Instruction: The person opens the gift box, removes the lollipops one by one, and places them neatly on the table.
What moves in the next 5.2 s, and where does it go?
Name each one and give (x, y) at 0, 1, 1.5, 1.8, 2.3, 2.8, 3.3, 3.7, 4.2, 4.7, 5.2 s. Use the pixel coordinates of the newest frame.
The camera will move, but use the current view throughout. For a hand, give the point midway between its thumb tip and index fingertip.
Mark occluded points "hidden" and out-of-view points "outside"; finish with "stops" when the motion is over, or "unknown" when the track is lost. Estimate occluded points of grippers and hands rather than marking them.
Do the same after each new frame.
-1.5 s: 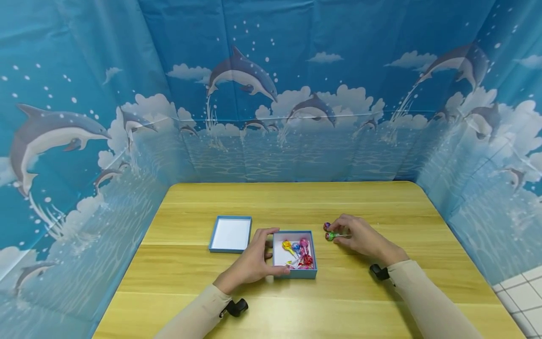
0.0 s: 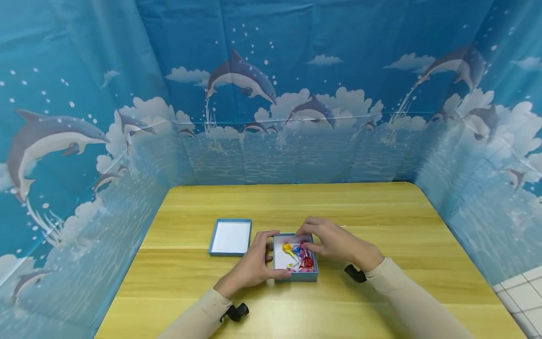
orange-yellow lollipop: (287, 248) (286, 248) (282, 255) (282, 259) (282, 260) (283, 259) (281, 253) (283, 247) (285, 240) (290, 235) (297, 232)
right hand: (308, 243) (291, 254) (289, 259) (289, 261) (288, 263) (289, 261) (288, 253) (289, 247) (291, 242) (296, 238) (304, 236)

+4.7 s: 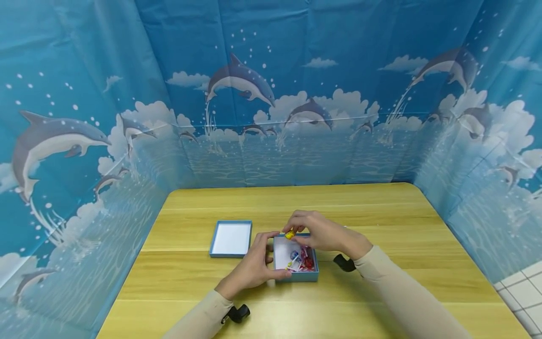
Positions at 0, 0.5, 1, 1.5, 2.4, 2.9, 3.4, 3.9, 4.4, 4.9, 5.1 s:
orange-yellow lollipop: (290, 234) (297, 232) (309, 230) (317, 230) (327, 237) (331, 241) (333, 245) (333, 248) stops
right hand: (296, 238) (303, 235) (314, 233) (323, 232) (333, 238) (336, 243) (339, 245) stops

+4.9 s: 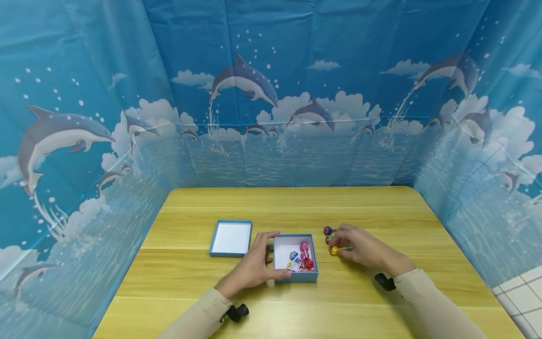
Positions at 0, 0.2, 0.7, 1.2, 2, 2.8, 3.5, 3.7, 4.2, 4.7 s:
bright yellow lollipop: (290, 265) (290, 265) (290, 265) (290, 265) (290, 265) (284, 265) stops
right hand: (341, 249) (341, 249) (337, 247) (326, 244) (307, 250) (293, 263) (291, 268) (291, 264) stops

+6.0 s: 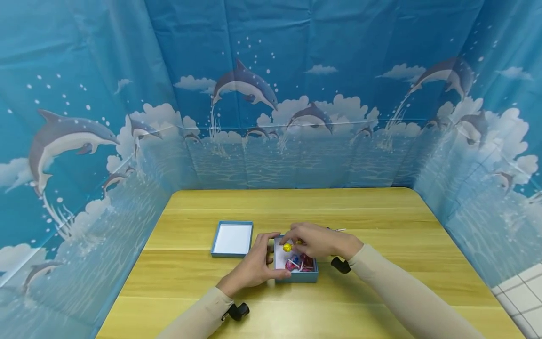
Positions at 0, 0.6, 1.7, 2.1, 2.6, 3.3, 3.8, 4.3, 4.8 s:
bright yellow lollipop: (287, 248) (290, 245) (300, 239) (306, 238) (315, 240) (327, 245) (334, 250) (336, 256) (336, 260)
right hand: (293, 247) (298, 245) (305, 241) (310, 240) (319, 240) (332, 245) (340, 251) (343, 256) (342, 261)

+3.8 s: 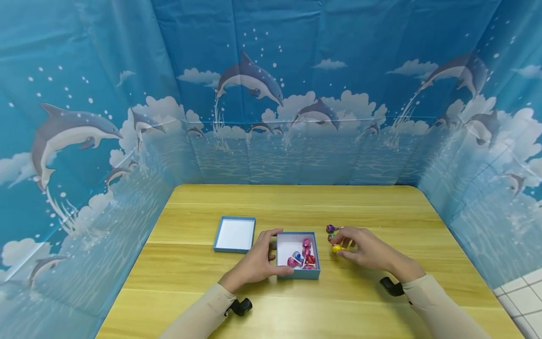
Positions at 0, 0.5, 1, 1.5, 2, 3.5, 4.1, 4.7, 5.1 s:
right hand: (344, 249) (346, 255) (345, 259) (345, 260) (344, 258) (345, 253) (335, 249) (317, 246) (306, 248)

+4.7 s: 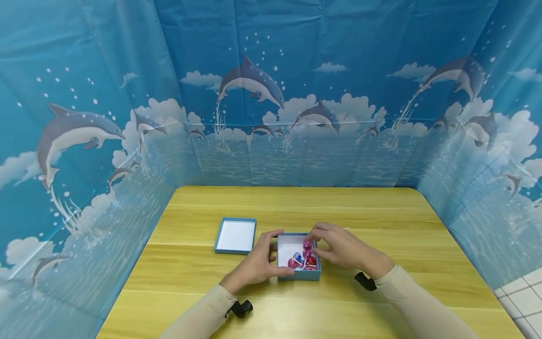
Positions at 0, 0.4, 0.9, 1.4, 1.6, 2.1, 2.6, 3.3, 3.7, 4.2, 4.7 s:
pink-red lollipop: (292, 263) (292, 263) (292, 263) (292, 263) (291, 264) (291, 263) (288, 255) (287, 243) (289, 240) (300, 237) (311, 240)
right hand: (317, 246) (307, 249) (298, 258) (297, 265) (296, 267) (297, 266) (295, 258) (294, 246) (296, 243) (305, 241) (317, 243)

